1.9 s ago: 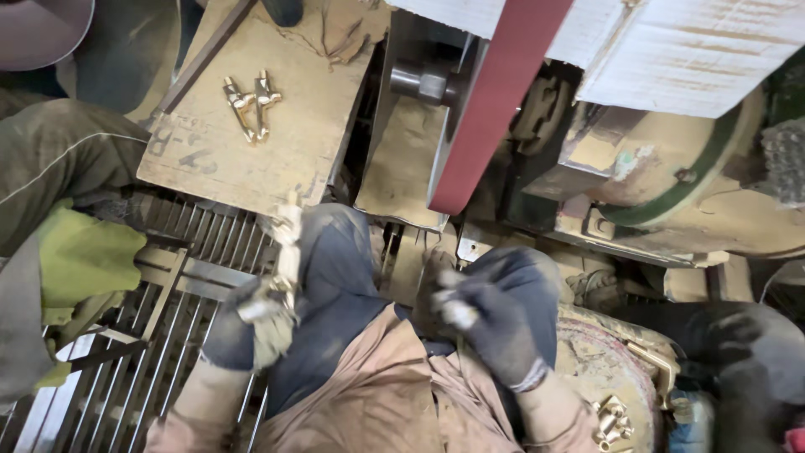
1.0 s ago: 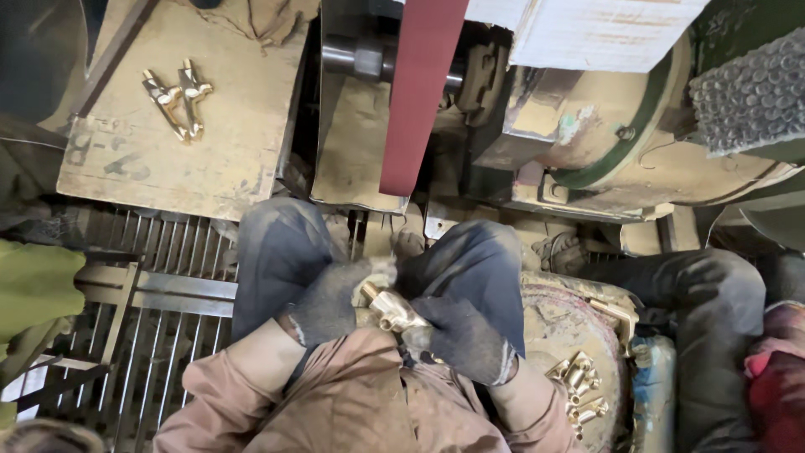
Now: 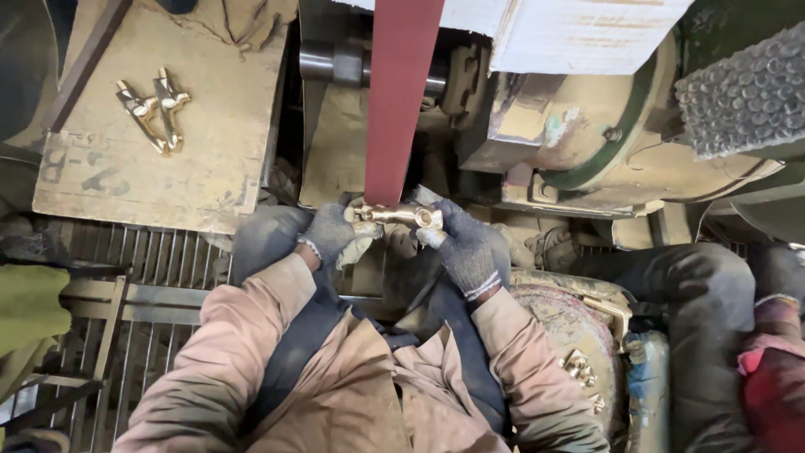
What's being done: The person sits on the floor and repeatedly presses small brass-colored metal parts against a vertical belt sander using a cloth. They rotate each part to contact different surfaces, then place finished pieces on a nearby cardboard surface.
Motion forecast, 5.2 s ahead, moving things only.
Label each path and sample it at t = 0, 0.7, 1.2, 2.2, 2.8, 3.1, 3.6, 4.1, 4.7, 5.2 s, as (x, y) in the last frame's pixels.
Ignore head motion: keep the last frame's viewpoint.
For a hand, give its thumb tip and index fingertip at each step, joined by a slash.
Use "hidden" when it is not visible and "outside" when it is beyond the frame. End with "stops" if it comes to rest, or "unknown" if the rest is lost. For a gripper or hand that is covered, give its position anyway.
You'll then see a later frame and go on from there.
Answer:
brass tap body: (396, 216) (392, 211) (389, 209) (396, 210) (405, 276) (405, 288) (374, 218) (371, 200) (372, 193) (369, 193)
dirty cloth rag: (358, 239) (361, 242) (366, 247) (373, 243) (347, 294) (356, 306) (335, 245) (341, 226) (347, 221) (346, 218)
left hand: (390, 229)/(386, 214) (389, 228)/(385, 213) (397, 234)/(398, 221) (404, 212)/(412, 214) (376, 290)/(388, 253) (363, 305)/(382, 258) (357, 232)/(362, 187) (367, 186)/(371, 169) (372, 185)/(377, 172) (366, 180)/(374, 176)
right hand: (423, 233)/(434, 206) (411, 214)/(425, 182) (403, 184)/(406, 158) (407, 171)/(400, 179) (436, 299)/(452, 276) (446, 314)/(450, 287) (420, 238)/(429, 226) (414, 201)/(410, 205) (417, 193)/(414, 200) (412, 193)/(408, 201)

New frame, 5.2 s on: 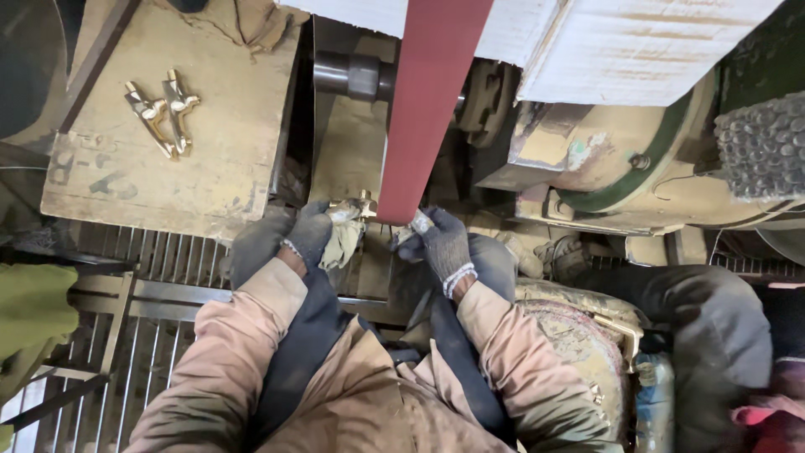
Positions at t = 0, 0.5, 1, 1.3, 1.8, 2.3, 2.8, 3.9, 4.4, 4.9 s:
brass tap body: (367, 210) (369, 216) (364, 220) (370, 270) (410, 323) (434, 334) (407, 364) (400, 230) (402, 226) (392, 223)
dirty cloth rag: (342, 238) (337, 241) (329, 248) (326, 307) (369, 348) (264, 310) (351, 332) (350, 244) (354, 241) (358, 238)
left hand: (364, 199)/(373, 194) (356, 197)/(368, 193) (358, 191)/(372, 205) (343, 281)/(352, 251) (365, 336)/(387, 307) (287, 324)/(253, 273) (367, 347)/(376, 321) (374, 237)/(374, 210) (381, 216)/(387, 213) (377, 212)/(384, 215)
right hand: (412, 210)/(408, 218) (410, 231)/(408, 220) (401, 228)/(397, 229) (418, 288)/(416, 258) (443, 329)/(412, 299) (448, 308)/(420, 312) (410, 341)/(393, 342) (413, 239)/(415, 212) (417, 224)/(418, 208) (413, 209)/(415, 221)

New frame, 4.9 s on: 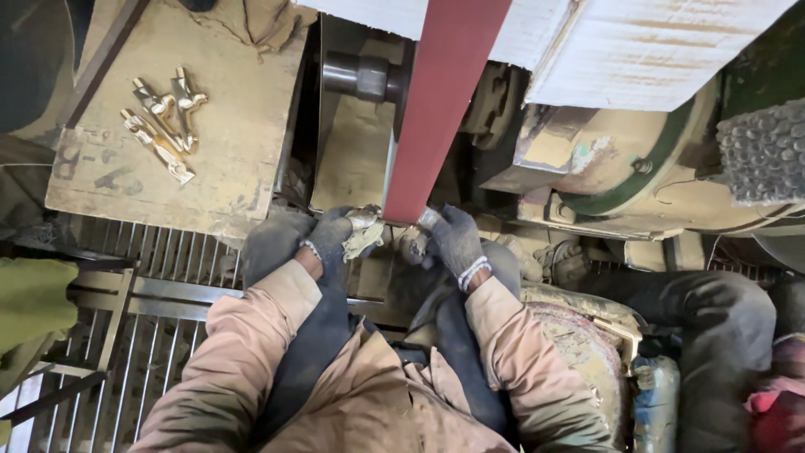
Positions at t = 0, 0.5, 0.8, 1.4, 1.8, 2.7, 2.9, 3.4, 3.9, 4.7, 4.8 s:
brass tap body: (398, 221) (403, 225) (400, 223) (406, 225) (405, 234) (422, 234) (418, 234) (407, 225) (403, 223) (411, 297) (425, 301)
dirty cloth rag: (364, 235) (362, 242) (365, 240) (372, 243) (371, 259) (378, 246) (375, 246) (363, 247) (363, 244) (362, 284) (364, 281)
left hand: (383, 210)/(390, 213) (387, 215)/(392, 207) (389, 218)/(395, 210) (390, 223)/(391, 220) (386, 243)/(395, 233) (402, 223)/(410, 208) (397, 227)/(405, 212) (378, 229)/(389, 216) (378, 221)/(388, 214) (382, 287)/(400, 255) (384, 284)/(397, 255)
right hand: (419, 208)/(420, 220) (426, 222)/(425, 210) (425, 206)/(423, 211) (437, 207)/(430, 217) (444, 226)/(438, 233) (446, 239)/(441, 225) (443, 239)/(440, 224) (427, 222)/(423, 206) (424, 204)/(424, 223) (430, 348)/(421, 309) (443, 357)/(432, 316)

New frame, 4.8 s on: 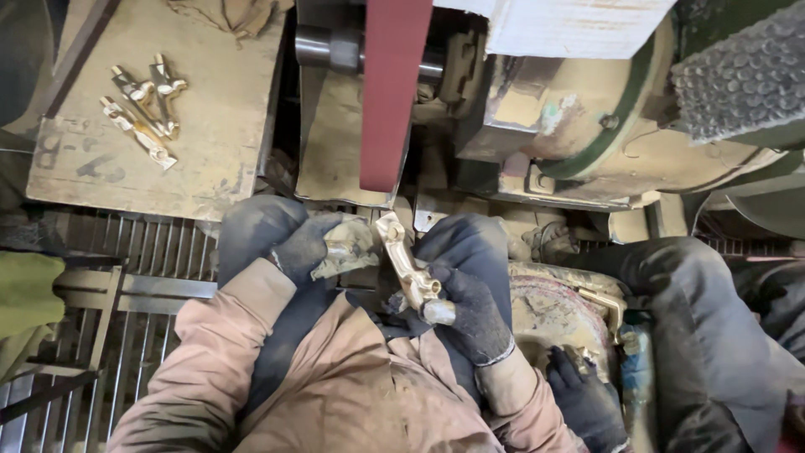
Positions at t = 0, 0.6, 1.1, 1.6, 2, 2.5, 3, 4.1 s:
brass tap body: (406, 262) (443, 278) (408, 268) (405, 220) (402, 209) (479, 296) (563, 361) (551, 347)
dirty cloth rag: (347, 248) (356, 249) (364, 248) (367, 222) (369, 220) (372, 248) (366, 248) (168, 158)
left hand: (366, 250)/(379, 223) (378, 249)/(386, 220) (384, 246)/(398, 220) (388, 189)/(403, 193) (392, 187)/(407, 190) (391, 247)/(408, 234) (383, 245)/(389, 230) (193, 146)/(170, 121)
right hand: (425, 313)/(414, 277) (478, 316)/(444, 289) (440, 284)/(411, 276) (432, 213)/(415, 227) (419, 190)/(406, 208) (513, 313)/(489, 310) (562, 371)/(553, 371) (450, 262)/(455, 238)

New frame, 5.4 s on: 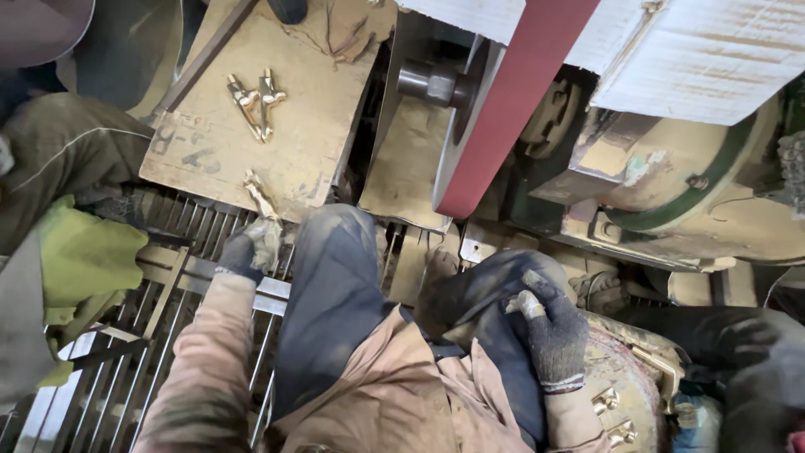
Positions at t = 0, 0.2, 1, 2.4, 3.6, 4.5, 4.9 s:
brass tap body: (263, 201) (266, 218) (489, 318) (470, 226) (455, 223) (451, 226) (458, 276)
dirty cloth rag: (264, 243) (262, 270) (406, 328) (435, 245) (433, 264) (418, 264) (404, 290)
left hand: (271, 214)/(270, 205) (267, 237)/(278, 223) (418, 344)/(425, 318) (460, 239)/(453, 213) (461, 244)/(467, 235) (449, 238)/(454, 237) (419, 287)/(432, 255)
right hand: (525, 295)/(531, 275) (520, 295)/(524, 274) (470, 332)/(457, 306) (484, 241)/(498, 219) (477, 185)/(478, 175) (476, 196)/(469, 203) (489, 295)/(499, 267)

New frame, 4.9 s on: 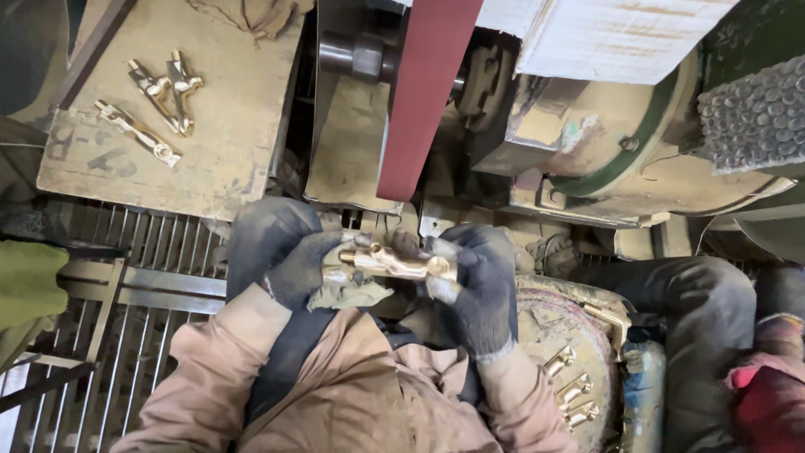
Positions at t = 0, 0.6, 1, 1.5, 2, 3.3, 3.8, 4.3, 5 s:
brass tap body: (396, 263) (374, 227) (368, 198) (365, 191) (370, 195) (368, 200) (375, 259) (405, 280) (401, 304)
dirty cloth rag: (346, 282) (336, 241) (343, 218) (353, 216) (349, 217) (344, 216) (333, 288) (366, 303) (338, 299)
left hand: (361, 277)/(373, 241) (347, 239)/(357, 197) (363, 191)/(366, 161) (359, 184)/(366, 169) (365, 196)/(369, 166) (361, 169)/(387, 186) (344, 270)/(350, 237) (369, 302)/(379, 262) (351, 288)/(361, 265)
right hand: (429, 278)/(438, 248) (417, 248)/(430, 235) (411, 212)/(409, 202) (412, 185)/(403, 196) (415, 205)/(407, 200) (400, 207)/(396, 205) (422, 283)/(423, 263) (451, 289)/(412, 256) (431, 332)/(417, 289)

